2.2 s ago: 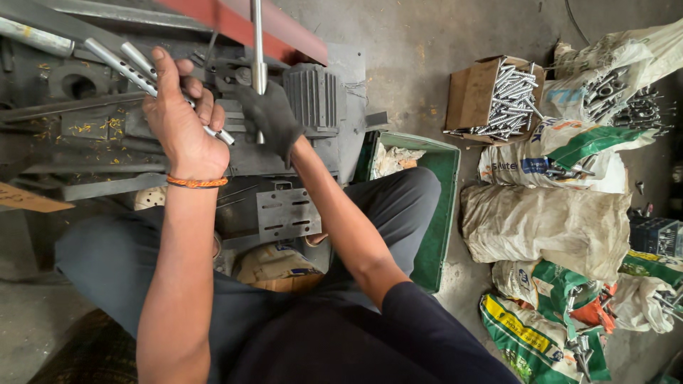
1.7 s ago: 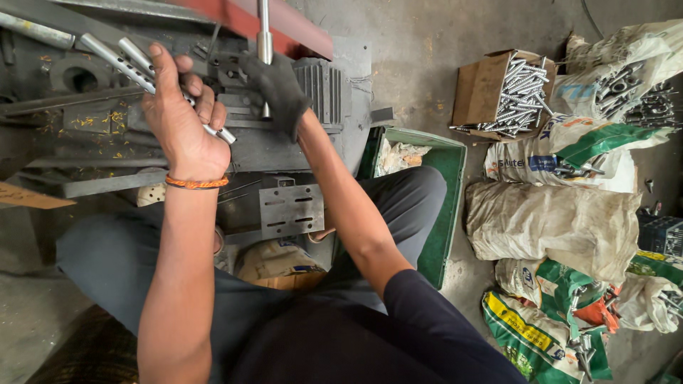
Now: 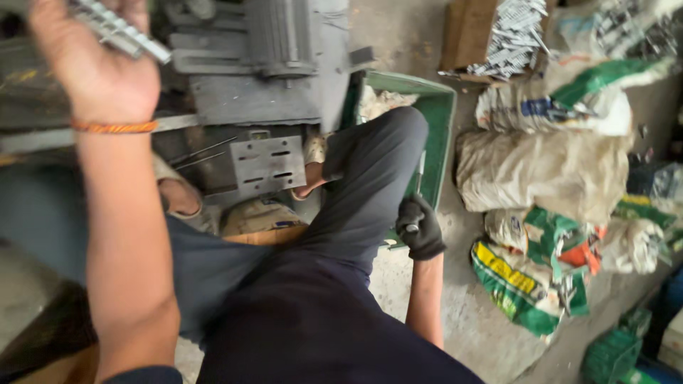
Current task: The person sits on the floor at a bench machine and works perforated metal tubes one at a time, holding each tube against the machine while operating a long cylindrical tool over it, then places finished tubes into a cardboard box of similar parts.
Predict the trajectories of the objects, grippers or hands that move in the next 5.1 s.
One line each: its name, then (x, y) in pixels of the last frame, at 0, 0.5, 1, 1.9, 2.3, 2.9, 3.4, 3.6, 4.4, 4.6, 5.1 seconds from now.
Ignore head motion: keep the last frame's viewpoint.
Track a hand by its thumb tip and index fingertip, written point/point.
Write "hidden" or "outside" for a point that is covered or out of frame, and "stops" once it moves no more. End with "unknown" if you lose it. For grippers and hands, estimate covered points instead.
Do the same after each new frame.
long steel rod tool with handle: (417, 199) (360, 155) (287, 121) (246, 16) (233, 18) (232, 31) (230, 27) (226, 24) (223, 0) outside outside
perforated metal tube: (128, 32) hidden hidden outside outside outside outside outside outside outside outside
perforated metal tube: (107, 31) hidden hidden (203, 3) (192, 16) (189, 31) (187, 29) (181, 26) (177, 1) outside outside
right hand: (415, 193)/(419, 205) (356, 171)/(349, 165) (282, 138)/(285, 136) (227, 30)/(226, 38) (212, 26)/(218, 39) (212, 44)/(218, 51) (207, 43)/(214, 47) (206, 35)/(211, 45) (197, 11)/(203, 23) (191, 11)/(195, 19) outside/(186, 9)

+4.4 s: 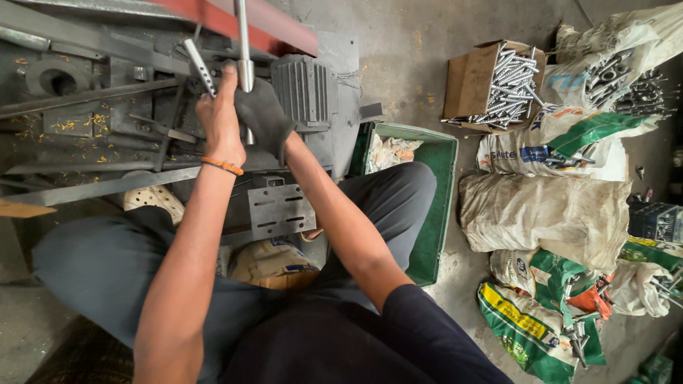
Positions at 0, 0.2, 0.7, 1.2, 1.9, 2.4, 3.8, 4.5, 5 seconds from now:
long steel rod tool with handle: (245, 75) (243, 68) (237, 50) (238, 31) (248, 27) (241, 33) (285, 113) (319, 192) (300, 194)
perforated metal tube: (242, 26) (240, 24) (233, 17) outside outside outside (268, 80) (207, 98) (219, 99)
perforated metal tube: (206, 77) (202, 71) (191, 69) (193, 69) (202, 69) (194, 84) (216, 101) (145, 94) (166, 96)
left hand: (228, 69)/(236, 87) (216, 66)/(232, 85) (205, 62)/(218, 90) (208, 61)/(221, 85) (216, 59)/(233, 82) (204, 68)/(220, 62) (225, 93)/(217, 69) (174, 66)/(165, 87) (201, 75)/(209, 100)
right hand: (223, 85)/(227, 93) (218, 85)/(220, 91) (210, 67)/(213, 83) (222, 90)/(202, 47) (231, 91)/(221, 53) (214, 40)/(219, 62) (265, 128)/(273, 125) (335, 215)/(326, 228) (310, 211)/(310, 227)

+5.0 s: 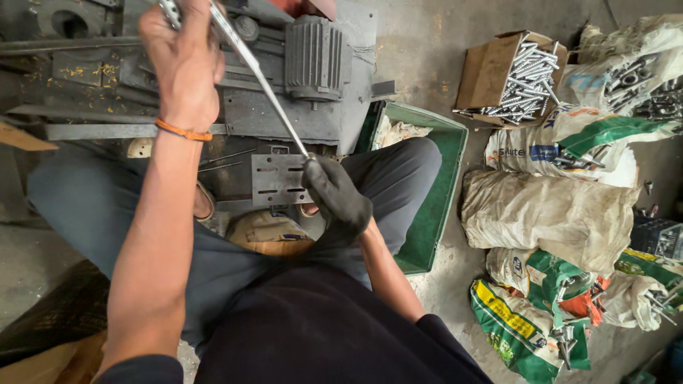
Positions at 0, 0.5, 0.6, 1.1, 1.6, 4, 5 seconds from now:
long steel rod tool with handle: (300, 146) (282, 67) (280, 63) (269, 55) (265, 2) (313, 141) (373, 122)
perforated metal tube: (226, 29) outside outside outside outside hidden hidden
perforated metal tube: (171, 15) (208, 27) (194, 21) (171, 15) (161, 12) hidden (345, 130)
left hand: outside/(216, 29) (228, 11)/(247, 26) (210, 4)/(236, 24) outside/(218, 11) outside/(213, 11) (467, 186)/(475, 156) (393, 150)/(384, 126)
right hand: (308, 164)/(307, 183) (261, 73)/(273, 88) (258, 71)/(268, 84) (247, 63)/(257, 80) (240, 14)/(249, 31) (300, 149)/(302, 149) (344, 129)/(362, 116)

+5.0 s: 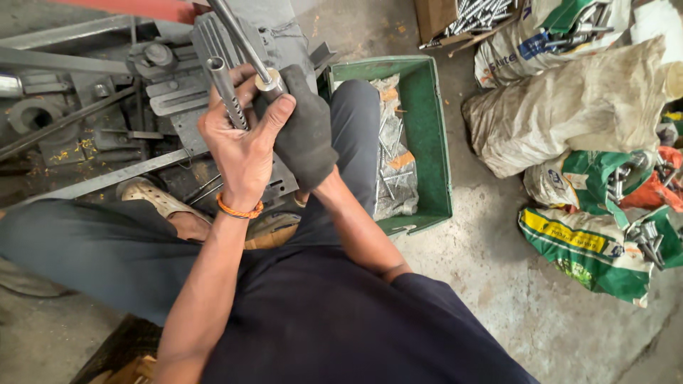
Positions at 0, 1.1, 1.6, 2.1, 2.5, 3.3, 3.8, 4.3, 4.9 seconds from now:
long steel rod tool with handle: (269, 83) (276, 167) (260, 140) (209, 86) (193, 80) (189, 81) (182, 75) (174, 67) (161, 44)
perforated metal tube: (231, 100) (122, 77) (210, 61) (184, 36) (167, 27) (163, 26) (158, 26) (155, 24) (146, 14)
left hand: (289, 100)/(272, 81) (36, 25)/(85, 50) (230, 80)/(255, 86) (215, 94)/(229, 100) (198, 90)/(212, 95) (189, 92)/(203, 96) (182, 87)/(196, 91) (173, 77)/(188, 82) (160, 54)/(176, 60)
right hand: (256, 104)/(265, 84) (282, 181)/(284, 181) (250, 159)/(252, 159) (204, 104)/(210, 112) (191, 102)/(192, 108) (178, 104)/(180, 106) (166, 102)/(177, 107) (156, 87)/(165, 94) (153, 88)/(161, 85)

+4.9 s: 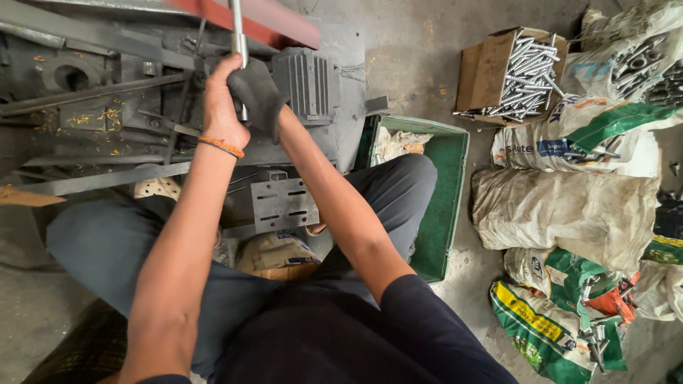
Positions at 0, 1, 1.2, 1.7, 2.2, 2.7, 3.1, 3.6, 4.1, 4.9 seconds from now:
long steel rod tool with handle: (239, 46) (230, 23) (227, 17) (221, 13) (214, 11) (215, 52) (234, 93) (271, 130) (305, 165) (281, 126)
perforated metal tube: (237, 15) (229, 4) (226, 1) outside outside (210, 3) (226, 35) (245, 94) (184, 68) (255, 48)
left hand: (236, 56)/(245, 64) (225, 29)/(231, 50) (223, 26)/(225, 42) (217, 25)/(214, 47) (203, 21)/(210, 39) (199, 62)/(214, 70) (219, 105)/(231, 108) (218, 114)/(225, 86) (118, 26)/(132, 34) (276, 86)/(278, 93)
right hand: (216, 84)/(224, 83) (210, 80)/(204, 60) (203, 72)/(202, 63) (194, 58)/(197, 51) (185, 48)/(181, 38) (183, 88)/(181, 83) (208, 133)/(208, 119) (252, 153)/(263, 145) (320, 192)/(312, 204) (268, 140)/(270, 146)

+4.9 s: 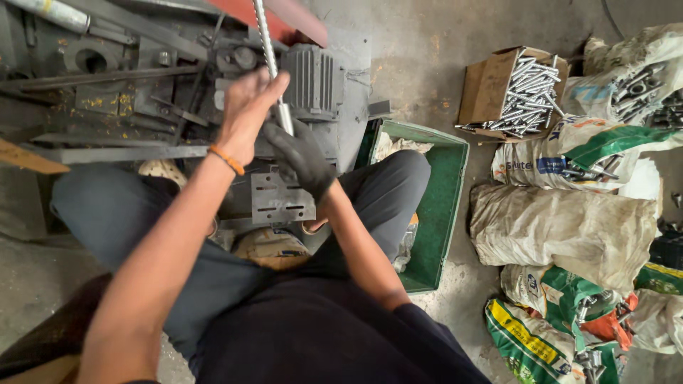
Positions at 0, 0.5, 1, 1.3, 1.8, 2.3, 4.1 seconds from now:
long steel rod tool with handle: (285, 117) (266, 86) (253, 69) (244, 43) (235, 0) (211, 24) (420, 174)
perforated metal tube: (266, 41) (261, 23) (250, 6) outside outside outside hidden
left hand: (283, 78)/(284, 85) (270, 96)/(273, 103) (257, 78)/(258, 84) (248, 53)/(247, 62) (240, 12)/(235, 26) (218, 39)/(219, 46) outside
right hand: (271, 129)/(273, 136) (248, 103)/(250, 111) (232, 111)/(237, 101) (221, 86)/(224, 73) (217, 45)/(210, 37) (205, 84)/(193, 60) (422, 139)/(423, 144)

